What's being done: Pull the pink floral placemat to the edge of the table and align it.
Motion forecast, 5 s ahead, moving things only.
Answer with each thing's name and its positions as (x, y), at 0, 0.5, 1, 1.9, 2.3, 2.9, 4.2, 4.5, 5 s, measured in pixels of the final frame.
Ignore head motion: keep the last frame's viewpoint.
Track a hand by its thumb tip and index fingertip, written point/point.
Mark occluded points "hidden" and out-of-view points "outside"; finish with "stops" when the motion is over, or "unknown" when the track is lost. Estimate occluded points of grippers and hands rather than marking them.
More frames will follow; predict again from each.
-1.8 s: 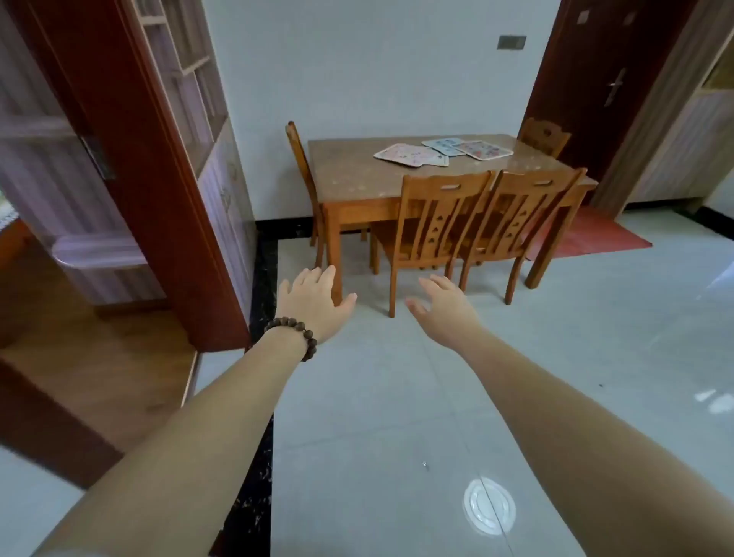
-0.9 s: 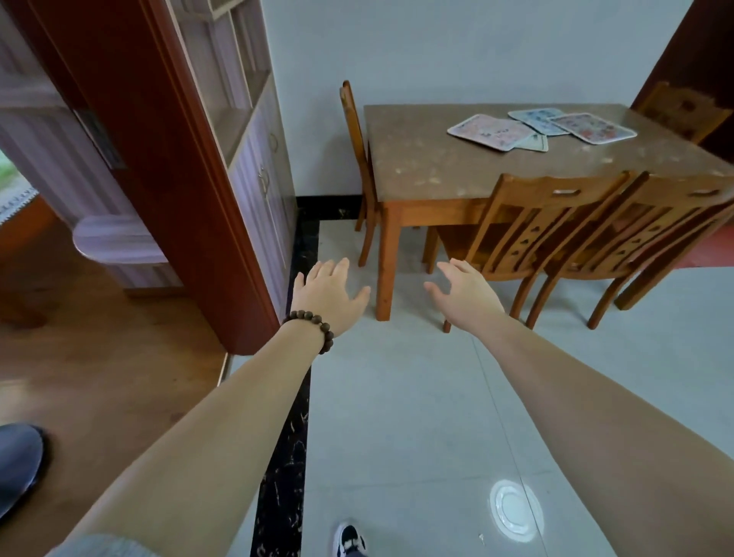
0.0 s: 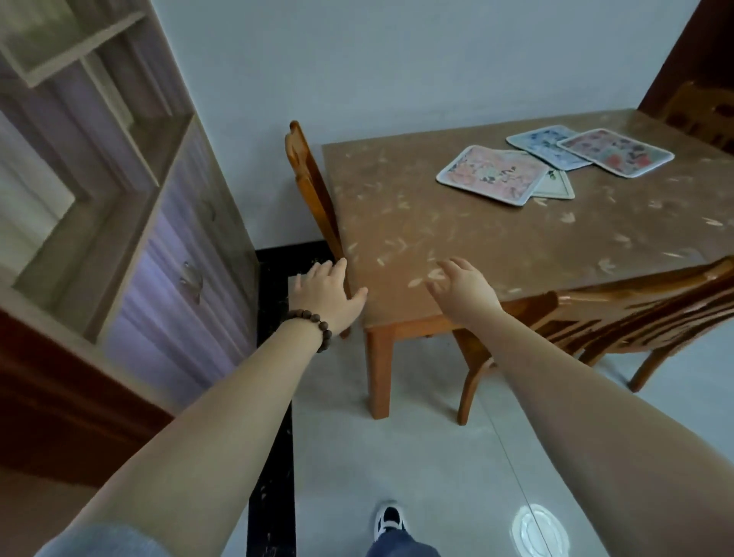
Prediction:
pink floral placemat: (493, 175) (493, 175) (493, 175) (493, 175) (493, 175) (491, 172) (392, 175) stops
left hand: (364, 285)/(340, 256) (361, 214)/(347, 196) (362, 169)/(363, 156) (418, 158)/(424, 147) (439, 173)/(448, 159) (460, 187)/(475, 177) (350, 171)/(368, 159) (347, 171)/(370, 149) (343, 174)/(365, 150)
right hand: (427, 277)/(439, 259) (405, 219)/(418, 210) (387, 179)/(405, 177) (443, 174)/(460, 176) (460, 184)/(479, 184) (482, 192)/(491, 189) (353, 176)/(366, 178) (354, 181)/(388, 182) (348, 190)/(382, 188)

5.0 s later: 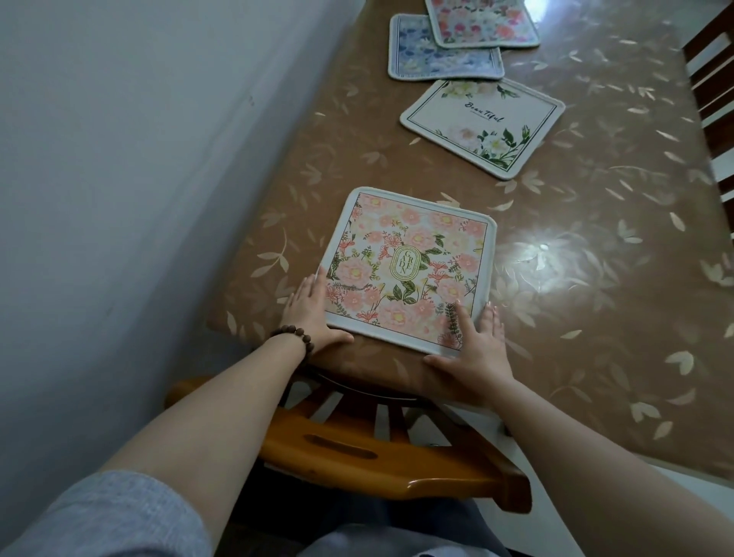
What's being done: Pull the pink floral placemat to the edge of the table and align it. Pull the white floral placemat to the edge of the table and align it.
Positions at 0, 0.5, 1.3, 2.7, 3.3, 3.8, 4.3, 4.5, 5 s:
pink floral placemat: (406, 263) (391, 285) (381, 287) (391, 282) stops
left hand: (356, 337)/(320, 264) (333, 366)/(297, 294) (332, 367)/(291, 297) (641, 327)/(612, 283) outside outside (722, 138)/(676, 126) (703, 134)/(659, 127) (661, 130)/(628, 137)
right hand: (422, 355)/(459, 297) (419, 383)/(460, 314) (416, 384)/(453, 319) outside outside outside outside outside/(728, 68) (665, 81)/(636, 73)

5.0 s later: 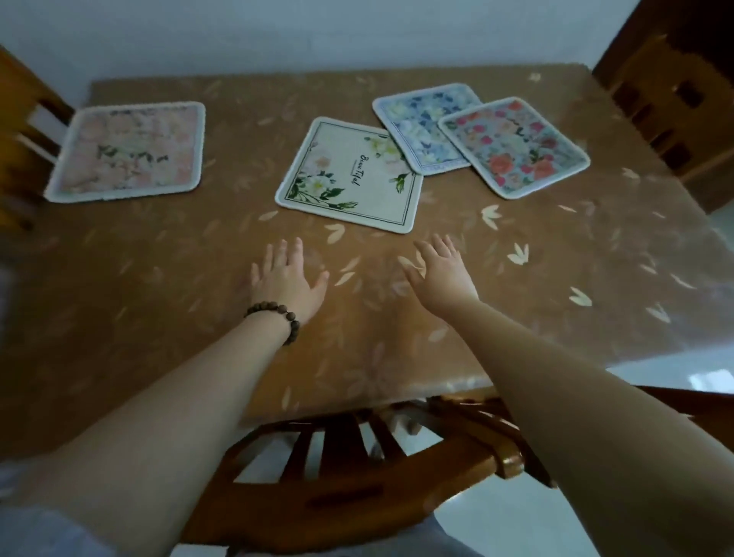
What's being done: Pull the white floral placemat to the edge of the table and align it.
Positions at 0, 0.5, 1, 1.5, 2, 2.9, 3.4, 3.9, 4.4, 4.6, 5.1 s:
white floral placemat with lettering: (357, 171) (357, 171) (357, 171) (357, 170) (352, 177) (312, 260) (316, 292) (314, 292) (316, 291) (317, 292) (312, 296)
left hand: (325, 268)/(295, 236) (317, 250)/(289, 218) (343, 227)/(334, 199) (328, 214)/(331, 192) (323, 217)/(329, 204) (293, 321)/(297, 307) (304, 369)/(303, 339) (261, 350)/(255, 308) (254, 295)/(258, 258) (271, 277)/(273, 243) (267, 286)/(259, 250)
right hand: (406, 261)/(418, 239) (392, 242)/(399, 219) (365, 226)/(374, 199) (371, 216)/(365, 203) (370, 221)/(366, 218) (357, 314)/(344, 297) (372, 349)/(351, 325) (351, 359)/(355, 325) (317, 348)/(351, 325) (319, 347)/(353, 323) (328, 347)/(352, 316)

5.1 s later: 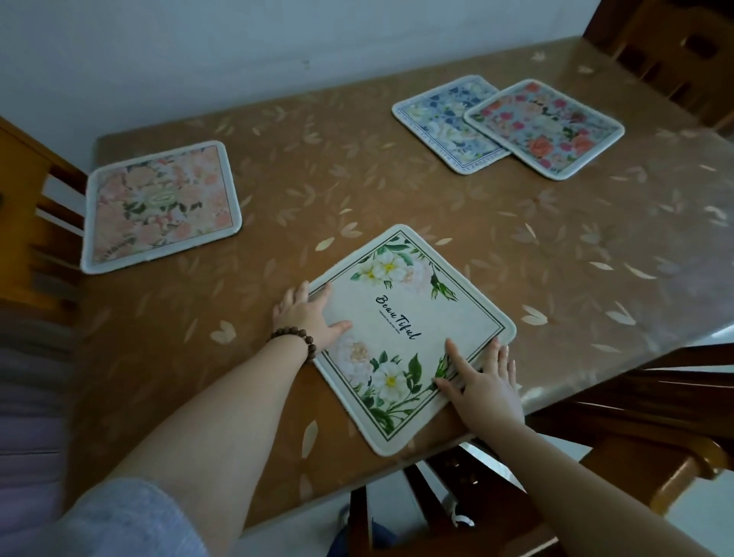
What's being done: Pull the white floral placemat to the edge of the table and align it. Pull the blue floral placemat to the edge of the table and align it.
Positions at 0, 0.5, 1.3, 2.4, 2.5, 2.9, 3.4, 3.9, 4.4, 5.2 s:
white floral placemat with lettering: (398, 319) (390, 328) (419, 335) (418, 338) (416, 337) (414, 337) (408, 340) stops
left hand: (351, 319)/(328, 282) (380, 387)/(326, 339) (428, 449)/(376, 392) (423, 451)/(383, 409) (423, 451)/(383, 411) (418, 450)/(379, 406) (451, 393)/(407, 345) (584, 350)/(546, 299) (722, 339)/(678, 280) outside/(688, 254)
right hand: (436, 371)/(450, 332) (464, 350)/(450, 314) (495, 405)/(493, 329) (498, 423)/(496, 341) (499, 421)/(494, 339) (497, 421)/(494, 337) (526, 355)/(533, 304) (694, 334)/(713, 291) outside outside

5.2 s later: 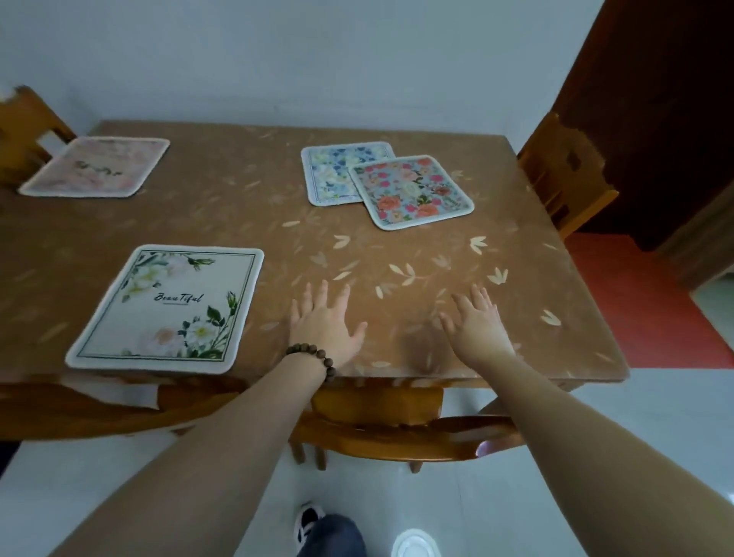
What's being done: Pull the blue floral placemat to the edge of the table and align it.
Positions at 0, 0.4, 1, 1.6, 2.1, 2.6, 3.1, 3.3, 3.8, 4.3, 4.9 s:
light blue placemat with red and pink flowers: (409, 189) (409, 189) (409, 189) (412, 190) (412, 191) (406, 215) (405, 266) (402, 282) (400, 305) (396, 307) (388, 307)
left hand: (365, 319)/(345, 280) (360, 281)/(342, 250) (379, 236)/(365, 211) (406, 226)/(393, 204) (396, 219)/(402, 212) (386, 241)/(392, 237) (373, 296)/(380, 290) (371, 317)/(379, 312) (384, 366)/(355, 310) (379, 370)/(344, 312) (360, 364)/(332, 311)
right hand: (444, 309)/(454, 292) (425, 274)/(432, 258) (433, 237)/(440, 224) (410, 218)/(417, 204) (412, 220)/(416, 203) (423, 240)/(414, 229) (417, 302)/(407, 287) (418, 319)/(406, 304) (409, 353)/(434, 306) (422, 365)/(452, 314) (418, 368)/(442, 318)

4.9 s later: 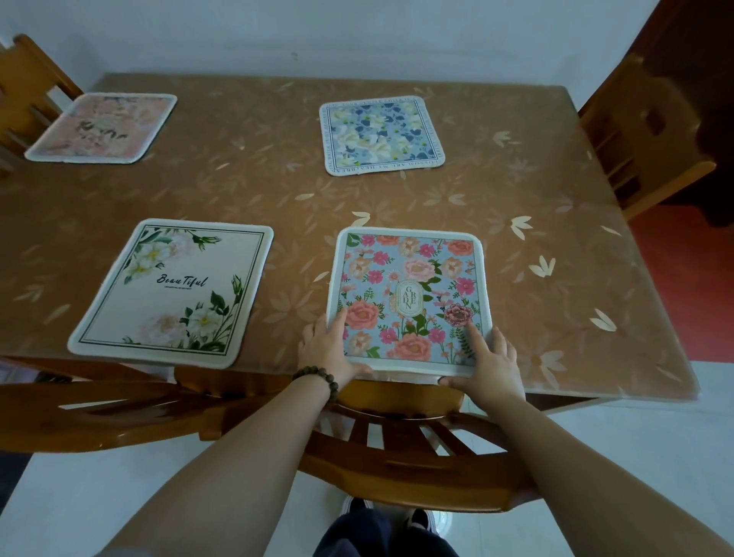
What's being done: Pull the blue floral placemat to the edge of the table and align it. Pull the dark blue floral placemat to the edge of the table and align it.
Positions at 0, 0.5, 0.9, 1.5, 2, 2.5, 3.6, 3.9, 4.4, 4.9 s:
light blue placemat with red and pink flowers: (409, 297) (414, 303) (412, 305) (415, 306) (423, 285) stops
left hand: (374, 367)/(344, 304) (380, 376)/(352, 312) (377, 376)/(348, 310) (377, 375)/(352, 308) (381, 346)/(348, 300) (513, 319)/(497, 283) outside outside (647, 75)/(608, 68) (563, 101)/(529, 99)
right hand: (440, 376)/(472, 319) (443, 382)/(474, 325) (447, 384)/(475, 326) (443, 383)/(481, 324) (453, 363)/(501, 317) (601, 361)/(632, 345) outside outside (703, 69)/(692, 57) (590, 72)/(575, 66)

